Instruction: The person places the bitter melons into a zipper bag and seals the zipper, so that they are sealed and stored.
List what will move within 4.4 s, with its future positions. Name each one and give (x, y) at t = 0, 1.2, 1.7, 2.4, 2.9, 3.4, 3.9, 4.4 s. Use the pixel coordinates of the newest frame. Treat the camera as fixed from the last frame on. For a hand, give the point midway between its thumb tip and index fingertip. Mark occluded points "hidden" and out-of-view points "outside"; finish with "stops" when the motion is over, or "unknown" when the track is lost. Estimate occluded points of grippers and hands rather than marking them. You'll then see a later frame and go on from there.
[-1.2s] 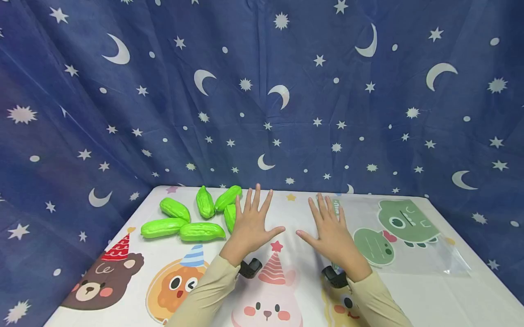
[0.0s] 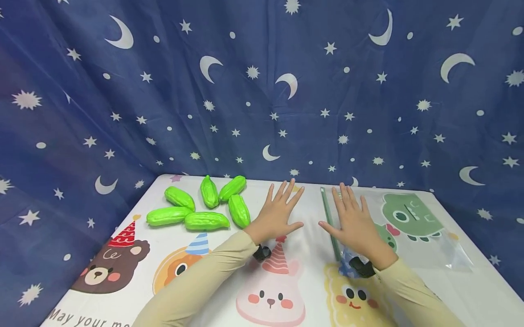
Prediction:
clear zipper bag with green dinosaur print: (395, 227) (395, 227) (394, 224) (395, 230) (396, 229) (382, 230) (379, 239) (377, 247)
left hand: (302, 205) (332, 202) (333, 207) (335, 210) (338, 209) (338, 211) (331, 220) (326, 223)
right hand: (325, 206) (335, 211) (333, 216) (334, 226) (342, 222) (342, 227) (338, 253) (336, 272)

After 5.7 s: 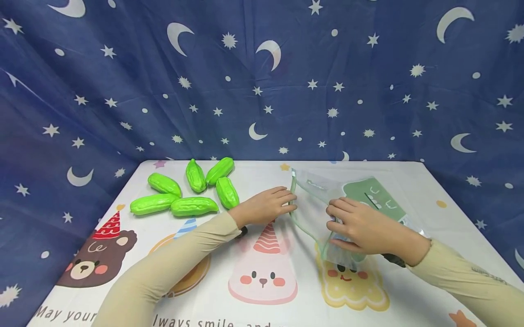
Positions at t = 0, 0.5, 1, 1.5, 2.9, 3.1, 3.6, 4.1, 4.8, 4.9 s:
green bitter melon: (194, 207) (194, 207) (194, 207) (194, 207) (194, 207) (195, 206) (202, 198) (216, 193) (245, 190) (251, 189)
left hand: (285, 209) (267, 201) (226, 198) (197, 201) (184, 207) (184, 207) (193, 199) (205, 194) (234, 189) (239, 189)

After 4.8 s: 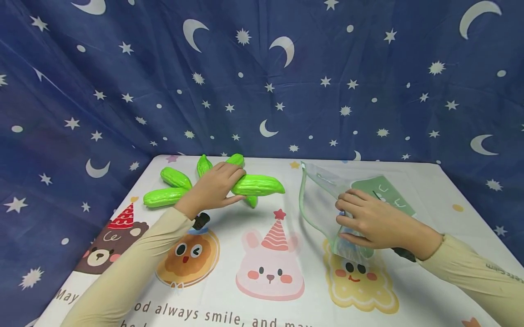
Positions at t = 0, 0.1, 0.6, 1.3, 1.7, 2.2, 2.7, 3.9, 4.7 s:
green bitter melon: (256, 185) (262, 185) (284, 187) (305, 195) (308, 198) (318, 206) (323, 217) stops
green bitter melon: (251, 200) (251, 200) (251, 200) (251, 200) (251, 200) (251, 200) (251, 200) (251, 200) (239, 191)
left hand: (244, 186) (250, 185) (273, 186) (300, 195) (299, 196) (298, 198) (278, 193) (237, 175) (239, 178)

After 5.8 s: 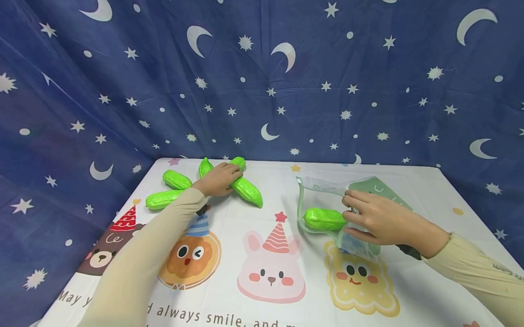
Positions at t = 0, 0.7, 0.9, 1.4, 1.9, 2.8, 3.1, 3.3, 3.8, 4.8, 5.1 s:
green bitter melon: (246, 191) (238, 185) (236, 185) (247, 194) (267, 206) (283, 205) (291, 207) (296, 207) (305, 207) (317, 210) (317, 208)
left hand: (238, 181) (227, 185) (226, 187) (236, 195) (254, 205) (269, 204) (277, 205) (282, 206) (290, 205) (302, 203) (297, 199)

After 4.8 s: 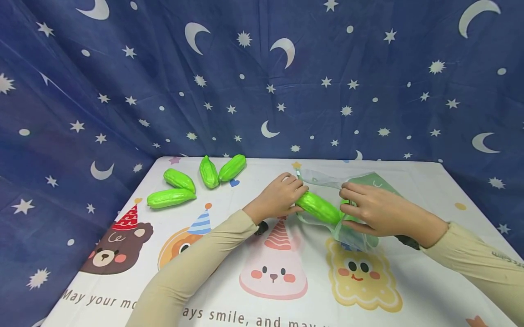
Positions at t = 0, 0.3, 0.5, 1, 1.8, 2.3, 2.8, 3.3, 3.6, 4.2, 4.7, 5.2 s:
left hand: (303, 200) (298, 196) (299, 195) (303, 199) (269, 195) (242, 193) (217, 190) (192, 188) (181, 188) (170, 188) (166, 189) (163, 185)

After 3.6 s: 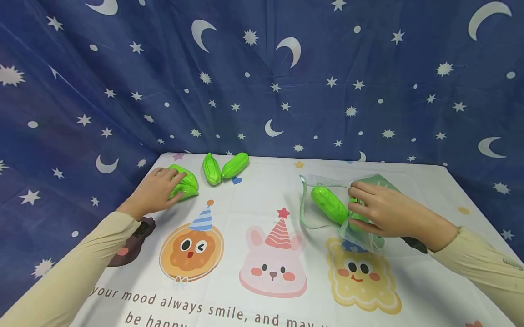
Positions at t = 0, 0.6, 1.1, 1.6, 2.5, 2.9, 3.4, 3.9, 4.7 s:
green bitter melon: (182, 192) (182, 192) (182, 192) (175, 191) (175, 191) (173, 193) (172, 192) (174, 187) (178, 182)
left hand: (184, 184) (174, 184) (169, 185) (167, 181) (167, 190) (164, 192) (164, 193) (164, 189) (171, 183)

